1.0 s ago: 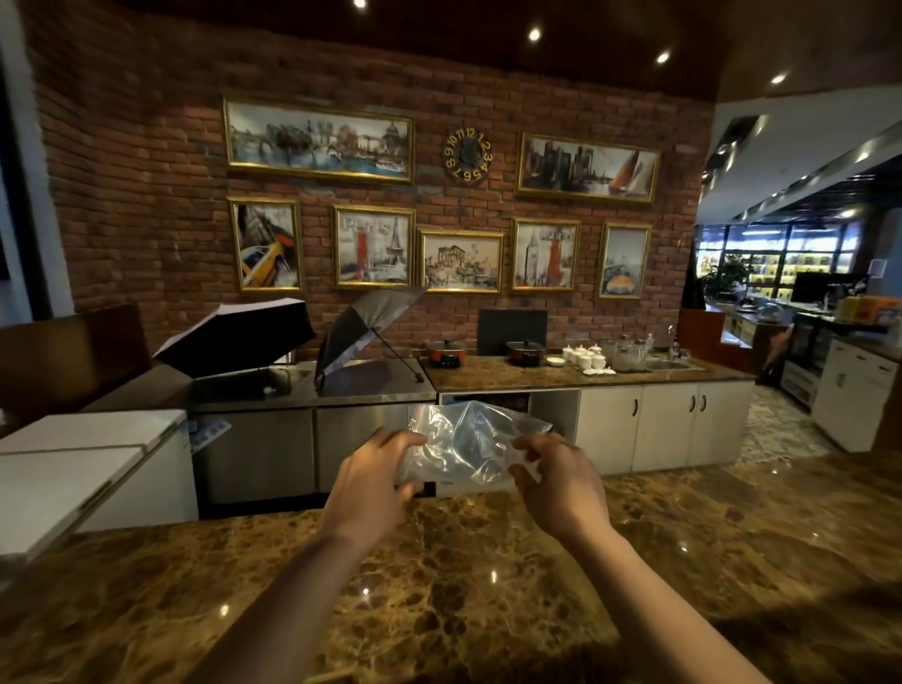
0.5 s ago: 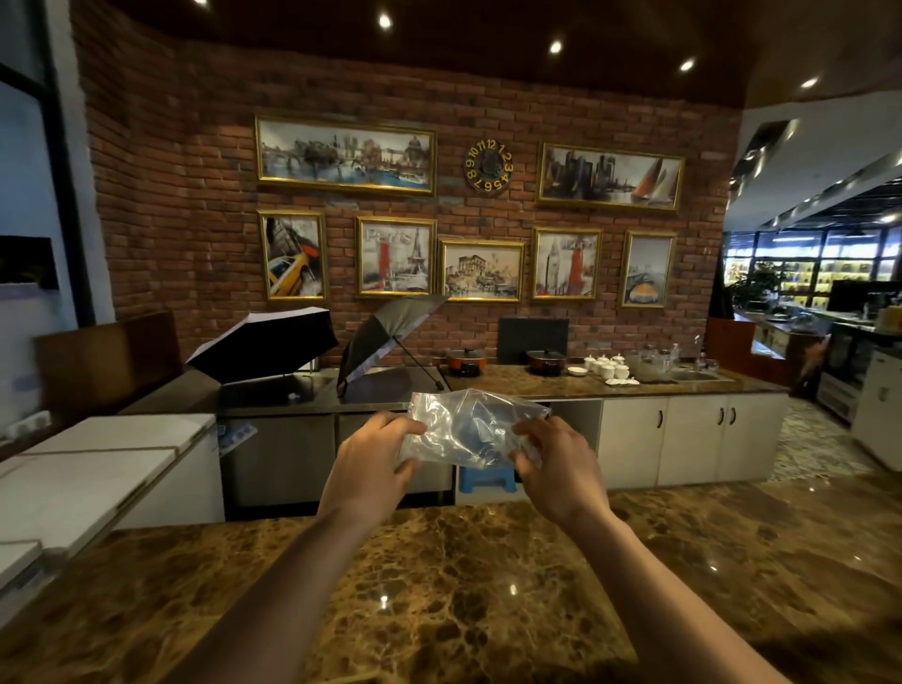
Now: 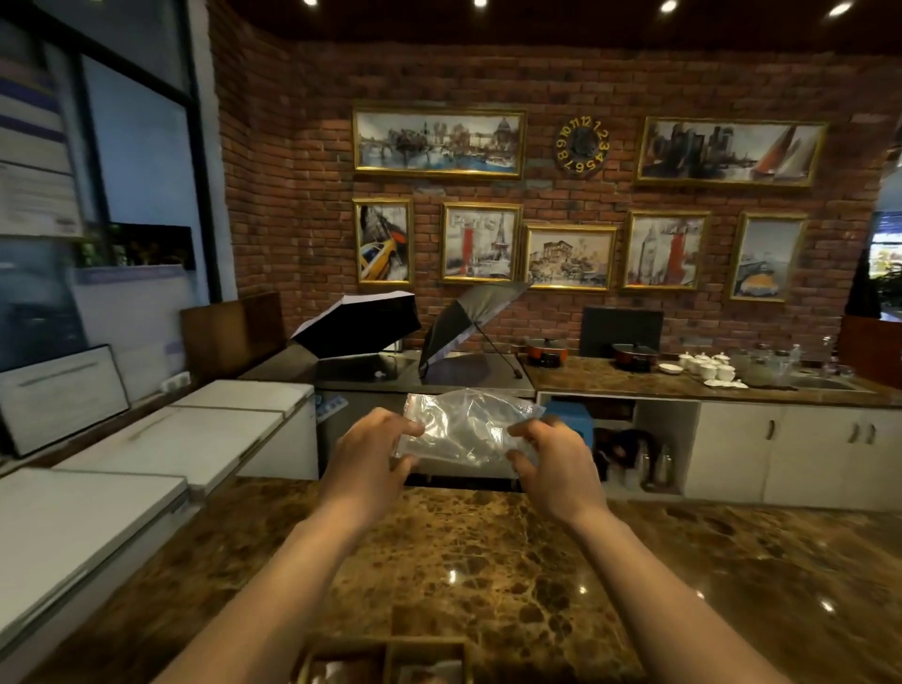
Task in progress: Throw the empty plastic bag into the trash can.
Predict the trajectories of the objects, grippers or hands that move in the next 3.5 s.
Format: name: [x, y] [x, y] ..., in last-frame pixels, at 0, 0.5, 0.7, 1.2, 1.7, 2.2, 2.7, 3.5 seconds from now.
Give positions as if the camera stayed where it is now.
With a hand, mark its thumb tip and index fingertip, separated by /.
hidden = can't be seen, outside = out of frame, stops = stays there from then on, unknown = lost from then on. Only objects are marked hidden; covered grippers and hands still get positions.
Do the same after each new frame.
clear empty plastic bag: [469, 426] [128, 435] outside outside hidden hidden hidden outside
left hand: [414, 455]/[422, 425] [51, 496]/[56, 458] outside outside unknown
right hand: [511, 450]/[509, 428] [192, 447]/[190, 437] [6, 476]/[5, 462] outside unknown

